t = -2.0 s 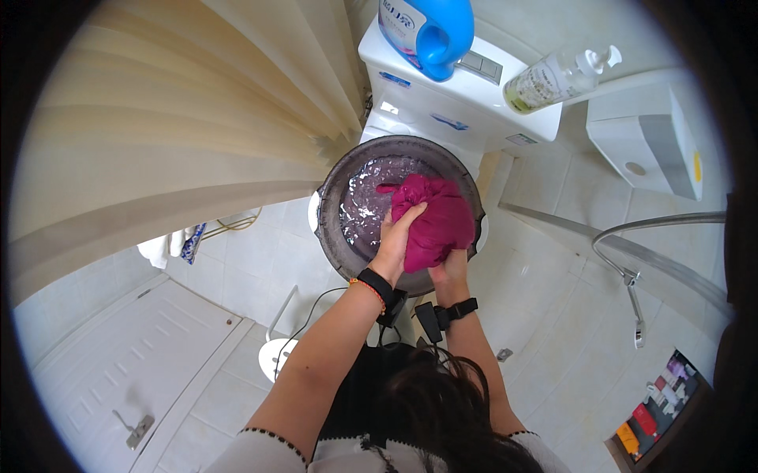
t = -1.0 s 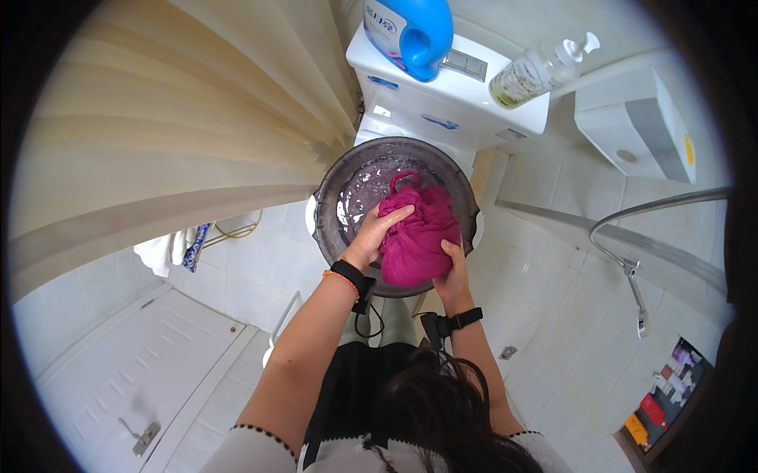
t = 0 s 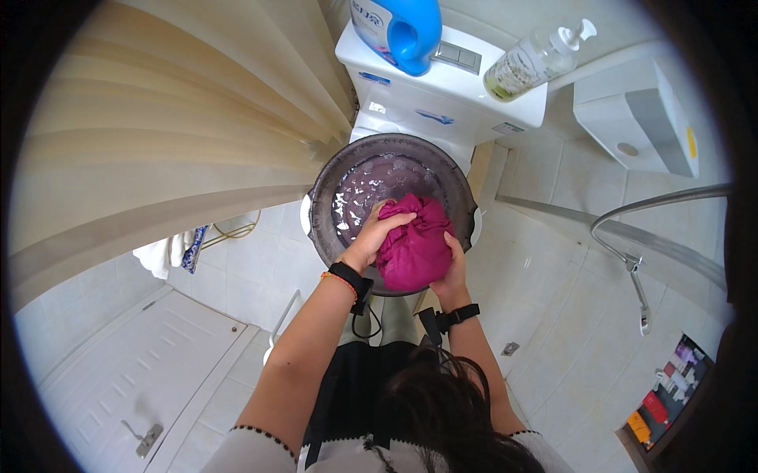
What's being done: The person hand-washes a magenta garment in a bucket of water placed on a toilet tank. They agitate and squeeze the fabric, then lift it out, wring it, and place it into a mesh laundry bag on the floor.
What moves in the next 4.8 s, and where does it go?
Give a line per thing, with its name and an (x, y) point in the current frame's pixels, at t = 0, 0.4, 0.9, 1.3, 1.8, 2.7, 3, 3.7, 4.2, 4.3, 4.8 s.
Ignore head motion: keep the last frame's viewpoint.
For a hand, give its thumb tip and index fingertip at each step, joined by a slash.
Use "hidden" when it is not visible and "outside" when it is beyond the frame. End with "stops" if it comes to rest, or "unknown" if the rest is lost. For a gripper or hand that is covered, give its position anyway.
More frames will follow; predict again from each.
magenta garment: (415, 242) (422, 243) (425, 239) (423, 236) (421, 238) (432, 236) (430, 240) (432, 251) (429, 253) (429, 254) (424, 262)
left hand: (410, 214)/(408, 206) (413, 221)/(412, 214) (406, 212)/(392, 184) (397, 211)/(405, 204) (405, 213)/(405, 207) (436, 238)/(414, 226) (432, 249)/(405, 191) (429, 246)/(416, 231) (423, 244)/(411, 233) (423, 245)/(412, 234) (413, 252)/(402, 239)
right hand: (446, 232)/(428, 221) (450, 224)/(434, 214) (455, 219)/(442, 211) (455, 223)/(440, 211) (450, 233)/(436, 220) (439, 240)/(418, 224) (446, 244)/(423, 227) (430, 258)/(419, 236) (422, 257)/(412, 233) (421, 262)/(413, 237) (448, 256)/(424, 236)

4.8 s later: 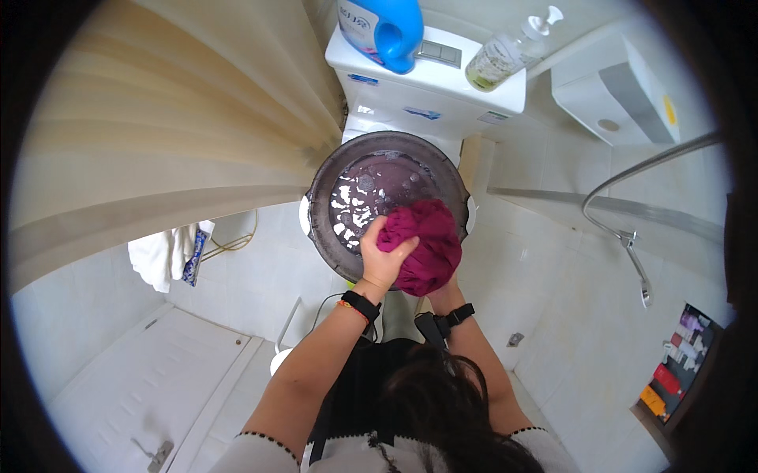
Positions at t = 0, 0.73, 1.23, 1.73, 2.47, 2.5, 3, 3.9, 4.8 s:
magenta garment: (424, 246) (353, 258) (340, 243) (374, 242) (512, 306) (515, 307) (516, 295) (530, 280) (547, 276)
gray translucent plastic basin: (387, 210) (387, 210) (394, 210) (409, 224) (499, 310) (501, 312) (487, 312) (476, 307) (496, 304)
left hand: (413, 236)/(401, 225) (317, 239)/(332, 227) (309, 224)/(327, 213) (348, 218)/(370, 212) (514, 281)/(517, 284) (519, 284)/(521, 286) (523, 278)/(523, 284) (533, 272)/(534, 274) (547, 274)/(547, 275)
right hand: (447, 239)/(422, 222) (427, 268)/(424, 253) (470, 225)/(484, 214) (488, 248)/(498, 234) (538, 351)/(546, 342) (538, 353)/(545, 344) (513, 348)/(518, 343) (499, 342)/(499, 338) (495, 345)/(496, 345)

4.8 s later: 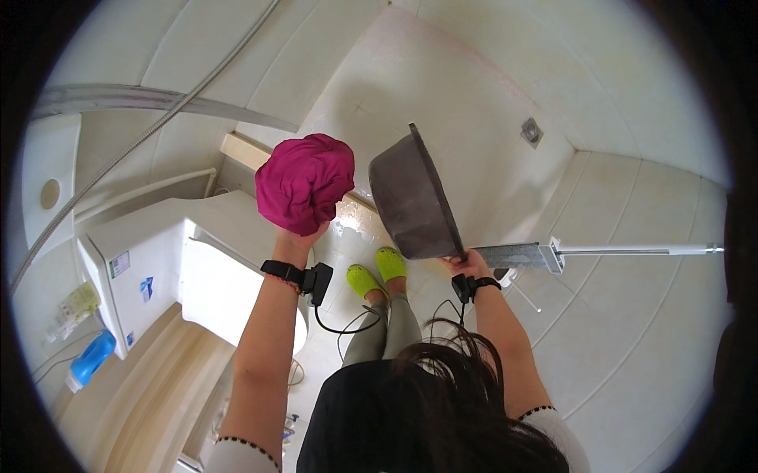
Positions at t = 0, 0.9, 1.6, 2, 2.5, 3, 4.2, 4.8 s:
magenta garment: (304, 182) (305, 177) (318, 155) (317, 146) (315, 138) (317, 140) (410, 128) (410, 128)
gray translucent plastic basin: (415, 196) (463, 179) (464, 187) (465, 187) (449, 186) (455, 206) (427, 214) (400, 143)
left hand: (295, 188)/(307, 176) (290, 185)/(312, 174) (313, 160)/(330, 151) (319, 158)/(334, 150) (309, 157)/(328, 144) (315, 155)/(337, 143) (356, 220)/(354, 204) (340, 251)/(341, 233)
right hand: (457, 250)/(456, 249) (457, 240)/(452, 235) (465, 252)/(468, 252) (468, 258)/(469, 256) (478, 262)/(479, 262) (497, 261)/(515, 253) (472, 256)/(492, 244) (440, 172)/(460, 163)

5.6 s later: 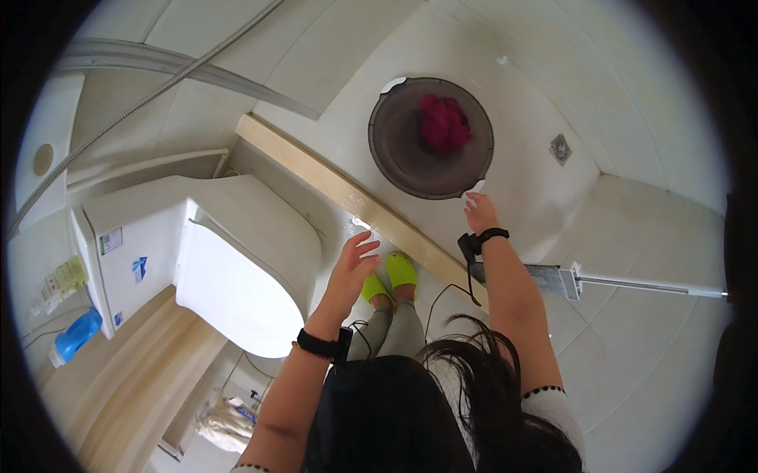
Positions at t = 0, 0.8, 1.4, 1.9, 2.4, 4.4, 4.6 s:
right hand: (460, 204)/(467, 190) (572, 378)/(594, 338) unknown

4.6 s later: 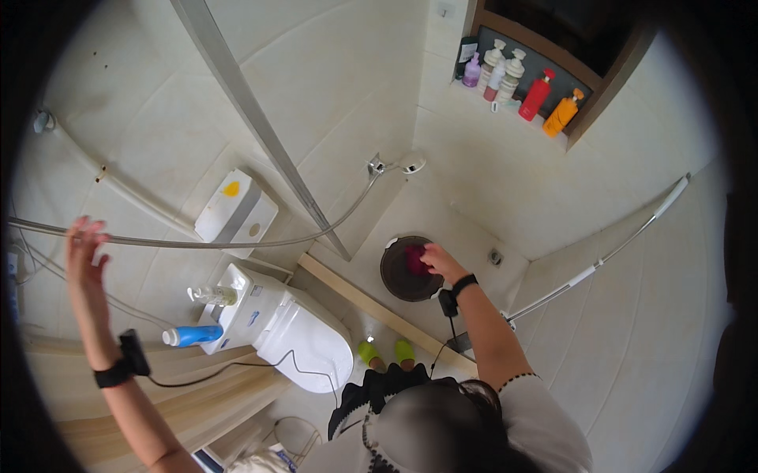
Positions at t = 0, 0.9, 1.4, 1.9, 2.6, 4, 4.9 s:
handheld shower head with hose: (410, 164) (407, 168) (418, 167) (437, 248) (460, 287) (493, 306) (489, 303)
left hand: (82, 240)/(86, 219) (265, 311)/(262, 304) (263, 314)/(261, 308) (272, 316)/(269, 310) (290, 347)/(285, 339) (299, 358)/(293, 344) (290, 316)/(284, 301)
right hand: (422, 258)/(424, 249) (378, 159)/(382, 162) (386, 162)/(389, 162) (411, 237)/(409, 243) (437, 294)/(435, 298) (477, 329)/(473, 336) (474, 326)/(470, 335)

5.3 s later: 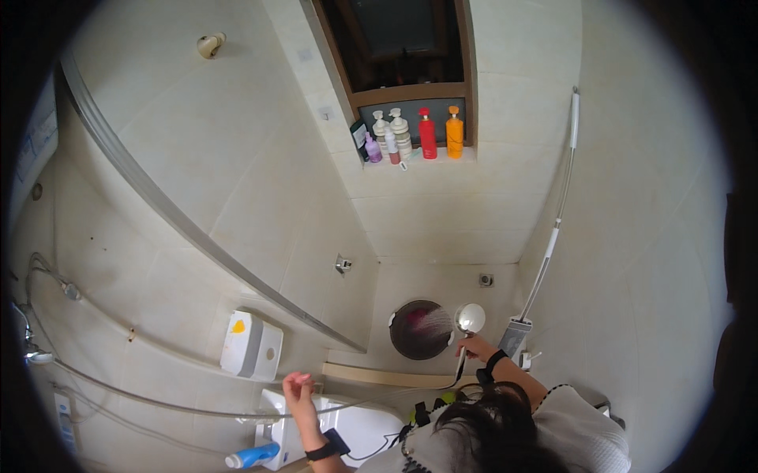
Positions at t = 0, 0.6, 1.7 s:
left hand: (306, 382)/(299, 373) (307, 367)/(301, 359) (327, 374)/(322, 367)
right hand: (458, 343)/(459, 349) (461, 345)/(463, 349) (476, 346)/(474, 351)

